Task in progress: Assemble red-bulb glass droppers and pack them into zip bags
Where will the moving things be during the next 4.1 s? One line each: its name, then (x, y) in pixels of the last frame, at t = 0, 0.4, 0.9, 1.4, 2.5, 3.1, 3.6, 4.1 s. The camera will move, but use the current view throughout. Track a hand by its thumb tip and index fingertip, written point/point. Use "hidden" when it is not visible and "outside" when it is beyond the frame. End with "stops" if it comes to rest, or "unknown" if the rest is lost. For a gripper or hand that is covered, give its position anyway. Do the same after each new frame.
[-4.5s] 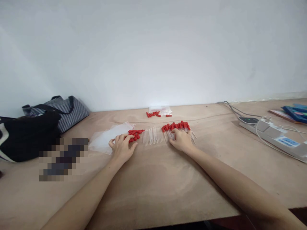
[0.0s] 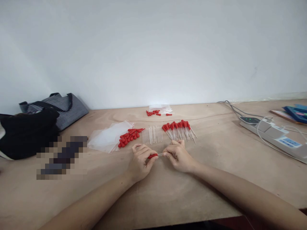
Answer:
red rubber bulb: (153, 155) (154, 157) (153, 149) (162, 127) hidden hidden hidden hidden
glass dropper tube: (162, 155) (162, 156) (162, 151) (164, 134) hidden hidden hidden hidden
red rubber bulb: hidden hidden hidden hidden hidden hidden (150, 140) (152, 156)
glass dropper tube: hidden hidden hidden hidden hidden (165, 149) (165, 155) (167, 150)
left hand: (156, 156)/(156, 158) (157, 156)/(157, 159) (153, 150)/(152, 145) (136, 142)/(133, 140) (137, 132)/(136, 131) (139, 130)/(138, 132) (145, 140)/(144, 142) (154, 157)/(155, 156)
right hand: (165, 153)/(164, 159) (164, 154)/(163, 161) (167, 151)/(165, 154) (164, 134)/(164, 133) (162, 132)/(164, 136) (173, 153)/(175, 154) (173, 157)/(172, 152) (174, 148)/(174, 150)

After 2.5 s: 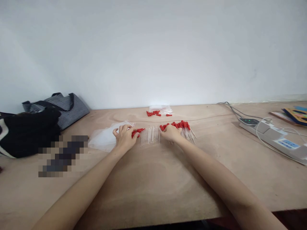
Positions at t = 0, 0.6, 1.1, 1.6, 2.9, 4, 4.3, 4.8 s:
red rubber bulb: hidden hidden (150, 140) (151, 156) (152, 156) (152, 154) (153, 155) (161, 130)
glass dropper tube: hidden (165, 149) (165, 155) (166, 150) (162, 155) (162, 155) (161, 156) (164, 136)
left hand: (137, 132)/(137, 131) (139, 130)/(138, 132) (145, 140)/(144, 142) (154, 157)/(155, 156) (155, 157)/(156, 159) (157, 157)/(157, 152) (155, 155)/(157, 156) (141, 144)/(141, 139)
right hand: (162, 132)/(164, 136) (173, 153)/(175, 154) (172, 157)/(172, 152) (173, 148)/(174, 150) (172, 155)/(163, 155) (164, 153)/(165, 161) (164, 157)/(166, 159) (165, 135)/(168, 141)

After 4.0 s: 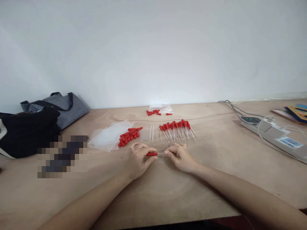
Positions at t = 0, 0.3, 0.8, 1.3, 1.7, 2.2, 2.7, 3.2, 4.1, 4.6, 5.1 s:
red rubber bulb: (152, 154) (153, 155) (161, 129) (162, 128) hidden hidden hidden hidden hidden hidden hidden
glass dropper tube: (162, 154) (161, 155) (164, 135) hidden hidden hidden hidden hidden hidden hidden hidden
red rubber bulb: hidden hidden hidden hidden hidden hidden (141, 135) (154, 156) (156, 152) (154, 152) (154, 156)
glass dropper tube: hidden hidden hidden hidden hidden hidden (167, 150) (168, 152) (163, 153) (163, 152) (162, 155)
left hand: (157, 157)/(157, 152) (155, 155)/(157, 155) (141, 143)/(141, 139) (132, 140)/(131, 137) (134, 135)/(134, 131) (135, 134)/(135, 134) (139, 138)/(140, 135) (156, 157)/(157, 152) (156, 152)/(159, 153) (156, 153)/(158, 153) (158, 156)/(159, 158)
right hand: (164, 153)/(165, 161) (164, 157)/(166, 158) (165, 135)/(167, 140) (162, 132)/(166, 136) (161, 135)/(163, 136) (160, 135)/(160, 135) (175, 152)/(176, 154) (172, 156)/(175, 151) (167, 154)/(165, 156) (167, 154)/(165, 156) (167, 155)/(166, 159)

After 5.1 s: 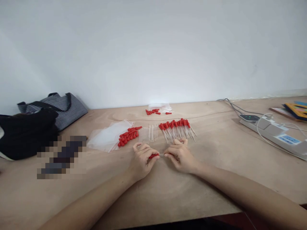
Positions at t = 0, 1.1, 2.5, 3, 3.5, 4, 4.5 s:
red rubber bulb: (154, 155) (153, 149) hidden hidden hidden hidden hidden
glass dropper tube: hidden hidden hidden (165, 141) (167, 152) (165, 149) (161, 152)
left hand: (158, 156)/(159, 157) (154, 152)/(154, 143) (139, 126)/(137, 129) (147, 149)/(147, 149) (151, 153)/(153, 150) (153, 152)/(155, 151) (154, 153)/(156, 153)
right hand: (166, 154)/(166, 159) (163, 155)/(167, 159) (157, 133)/(157, 132) (167, 143)/(170, 146) (172, 155)/(173, 150) (169, 148)/(170, 151) (166, 152)/(165, 154)

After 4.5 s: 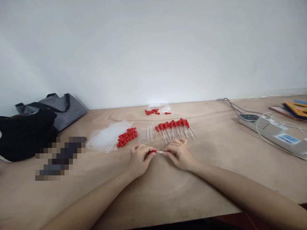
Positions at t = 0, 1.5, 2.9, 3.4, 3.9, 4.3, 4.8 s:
red rubber bulb: (153, 151) (153, 157) (157, 128) (156, 127) hidden hidden hidden
glass dropper tube: (161, 152) (161, 156) (159, 134) hidden hidden hidden hidden
left hand: (154, 153)/(156, 153) (157, 157)/(157, 159) (131, 139)/(129, 134) (130, 139)/(128, 134) (133, 130)/(132, 130) (133, 130)/(131, 134) (145, 143)/(144, 146)
right hand: (165, 153)/(164, 155) (162, 155)/(162, 162) (159, 136)/(161, 139) (156, 133)/(158, 135) (156, 134)/(157, 132) (155, 133)/(155, 132) (157, 134)/(157, 134)

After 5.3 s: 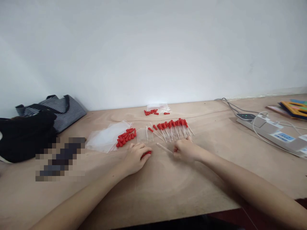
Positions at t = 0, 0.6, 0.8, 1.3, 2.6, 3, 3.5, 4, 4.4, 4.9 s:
red rubber bulb: (147, 153) (144, 157) (145, 156) (154, 148) (150, 153) (152, 153) (152, 153) (150, 148) (154, 128) (154, 127)
glass dropper tube: (165, 148) (162, 151) (161, 152) (162, 145) (159, 151) (159, 152) (159, 151) (158, 149) (159, 133) (157, 132)
left hand: (148, 155)/(152, 153) (143, 158)/(146, 152) (145, 156)/(145, 158) (152, 149)/(155, 149) (155, 153)/(155, 155) (156, 153)/(155, 155) (157, 152)/(156, 154) (153, 148)/(154, 147) (134, 139)/(133, 135) (130, 140)/(128, 138)
right hand: (177, 154)/(180, 159) (168, 154)/(170, 151) (164, 152)/(167, 152) (168, 146)/(164, 147) (162, 150)/(163, 156) (161, 150)/(161, 157) (161, 149)/(161, 156) (163, 151)/(161, 154) (159, 134)/(158, 134) (156, 132)/(157, 134)

